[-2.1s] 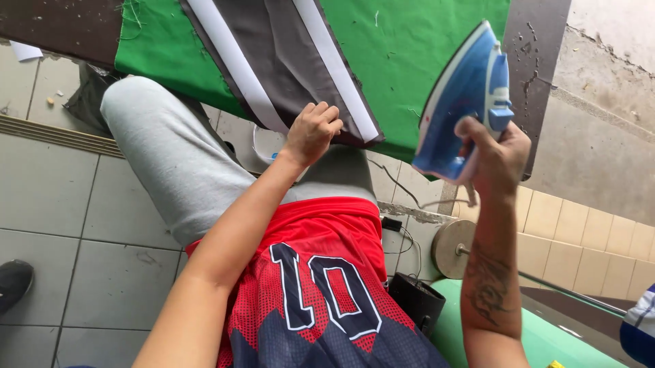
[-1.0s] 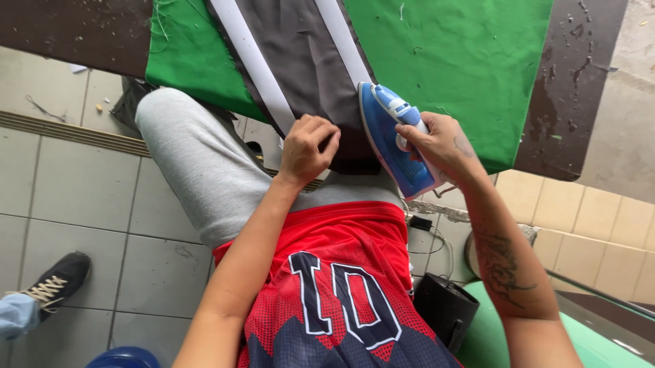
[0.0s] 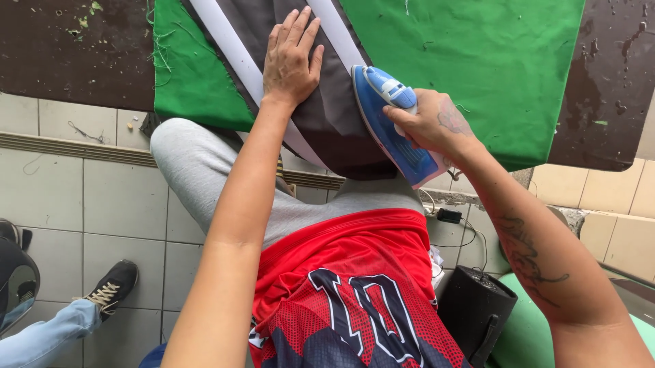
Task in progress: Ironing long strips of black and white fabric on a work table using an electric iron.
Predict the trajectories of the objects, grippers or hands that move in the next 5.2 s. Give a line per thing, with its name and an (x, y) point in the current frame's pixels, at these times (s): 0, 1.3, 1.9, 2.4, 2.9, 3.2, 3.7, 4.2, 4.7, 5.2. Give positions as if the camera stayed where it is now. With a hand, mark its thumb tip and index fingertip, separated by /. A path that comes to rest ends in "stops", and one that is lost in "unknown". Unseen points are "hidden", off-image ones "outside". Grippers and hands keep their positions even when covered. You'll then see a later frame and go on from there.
blue and white electric iron: (394, 123) (377, 94) (370, 85) (366, 80) (364, 74) (363, 68) (363, 63) (361, 66) (361, 63) (359, 59)
left hand: (322, 46)/(317, 18) (311, 48)/(316, 35) (307, 33)/(312, 17) unknown
right hand: (389, 110)/(407, 124) (369, 76)/(389, 98) (362, 65)/(381, 88) (359, 62)/(378, 84) (354, 53)/(373, 72) (350, 50)/(368, 67) (349, 36)/(366, 54) (348, 39)/(367, 56) (348, 37)/(365, 54) (345, 32)/(361, 50)

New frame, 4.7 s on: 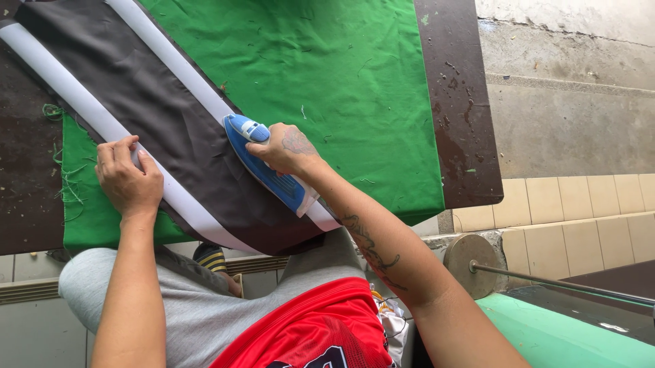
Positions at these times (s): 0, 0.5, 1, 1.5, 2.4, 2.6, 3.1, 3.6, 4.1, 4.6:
blue and white electric iron: (266, 164) (264, 161) (263, 159) (264, 159) (261, 156) (260, 156) (255, 150) (250, 144) stops
black fabric panel with white strips: (167, 119) (167, 119) (167, 119) (167, 119) (168, 122) (168, 120) (166, 116) (164, 115) (165, 115) (174, 138)
left hand: (141, 155)/(136, 140) (134, 138)/(98, 135) (142, 140)/(88, 140) (145, 145)/(90, 139) (144, 139)/(126, 141) (142, 138)/(126, 145) (138, 137)/(125, 141) (139, 139)/(126, 141) (137, 139)/(124, 146) (138, 139)/(129, 139)
right hand: (250, 146)/(268, 156) (246, 142)/(264, 153) (245, 140)/(264, 151) (245, 141)/(263, 150) (242, 137)/(260, 147) (242, 137)/(260, 147) (238, 131)/(256, 140) (233, 127)/(251, 136) stops

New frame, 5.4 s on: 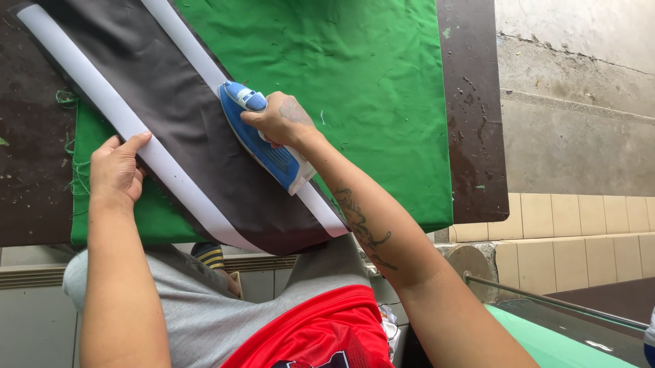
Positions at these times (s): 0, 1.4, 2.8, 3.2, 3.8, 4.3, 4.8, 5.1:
blue and white electric iron: (262, 136) (256, 129) (443, 163) (438, 173) stops
black fabric panel with white strips: (180, 110) (178, 111) (206, 127) (213, 137) (215, 153) (228, 165) (246, 225) (254, 216)
left hand: (149, 133)/(137, 139) (147, 132)/(134, 140) (180, 183)/(173, 173) (236, 230)/(227, 222) (264, 250)/(258, 248) (253, 246)/(254, 240) (293, 331)/(296, 317) (251, 294)/(209, 272)
right hand: (247, 117)/(265, 126) (240, 108)/(259, 120) (431, 205)/(445, 186) (418, 202)/(428, 195) (345, 253)/(367, 231) (340, 256)/(339, 254) (401, 306)/(388, 292) (387, 307)/(385, 302)

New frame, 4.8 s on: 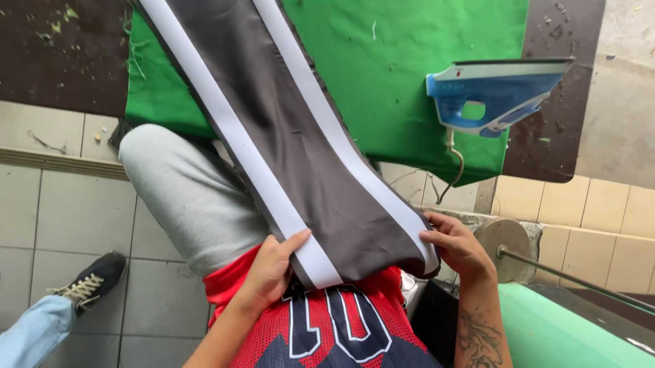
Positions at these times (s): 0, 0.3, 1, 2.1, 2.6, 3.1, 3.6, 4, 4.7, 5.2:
blue and white electric iron: (491, 95) (491, 95) (491, 95) (363, 142) (348, 137) (335, 123) (330, 114) (326, 107) (320, 97) (318, 95)
black fabric panel with white strips: (276, 123) (287, 125) (262, 96) (266, 99) (261, 89) stops
left hand: (308, 231)/(314, 223) (273, 188)/(236, 155) (322, 131)/(310, 98) (285, 94)/(276, 70) (270, 93)/(263, 62) (271, 94)/(262, 64) (271, 93)/(261, 64) (270, 94)/(261, 64) (267, 90)/(258, 65) (266, 88)/(258, 65)
right hand: (421, 235)/(410, 222) (406, 238)/(405, 235) (457, 160)/(480, 145) (363, 134)/(376, 138) (344, 123)/(354, 132) (327, 108)/(338, 116) (318, 98)/(335, 106) (311, 90)/(331, 98) (304, 75)/(325, 86) (303, 72)/(323, 81)

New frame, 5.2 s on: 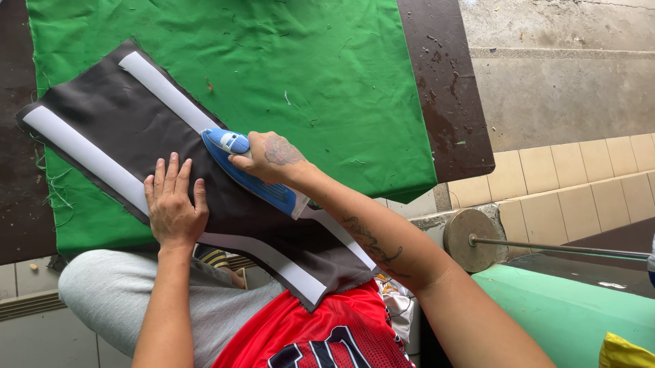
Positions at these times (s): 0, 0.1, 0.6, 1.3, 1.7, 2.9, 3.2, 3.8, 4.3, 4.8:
blue and white electric iron: (253, 171) (253, 171) (250, 169) (242, 165) (240, 164) (230, 157) (226, 154) (227, 154) (221, 149) (215, 145)
left hand: (202, 179)/(189, 160) (202, 179)/(189, 161) (201, 180)/(188, 161) (200, 181)/(186, 162) (199, 181)/(186, 163) (104, 178)/(101, 171) (106, 180)/(98, 170) stops
right hand: (232, 156)/(255, 156) (233, 156)/(255, 154) (230, 152)/(252, 152) (217, 149)/(243, 149) (212, 148)/(241, 150) (196, 143)/(226, 145) (191, 140)/(221, 142) (193, 139)/(222, 142) (187, 135)/(216, 140) (185, 131)/(211, 135)

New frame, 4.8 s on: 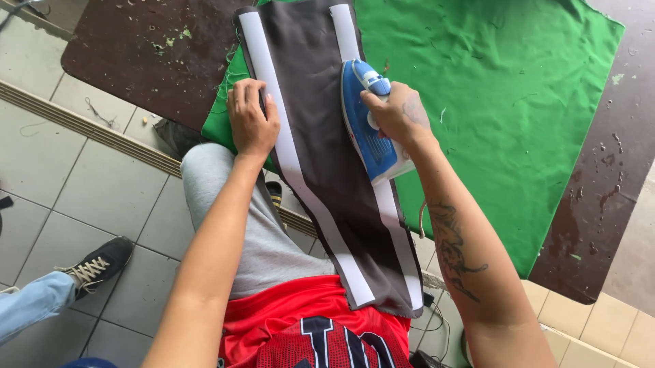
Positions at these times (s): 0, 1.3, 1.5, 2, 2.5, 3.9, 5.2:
blue and white electric iron: (372, 121) (370, 100) (371, 99) (367, 101) (363, 89) (358, 69) (362, 71)
black fabric panel with white strips: (325, 151) (325, 151) (328, 137) (326, 143) (327, 147) (330, 154) (322, 142)
left hand: (268, 96)/(265, 88) (286, 104)/(266, 83) (289, 106)/(269, 83) (285, 108)/(268, 79) (290, 116)/(264, 82) (299, 100)/(281, 82) (263, 97)/(256, 83)
right hand: (359, 95)/(374, 110) (363, 68)/(376, 87) (363, 69)/(379, 88) (360, 68)/(375, 89) (349, 62)/(365, 77) (344, 38)/(360, 62) (355, 19)/(371, 41)

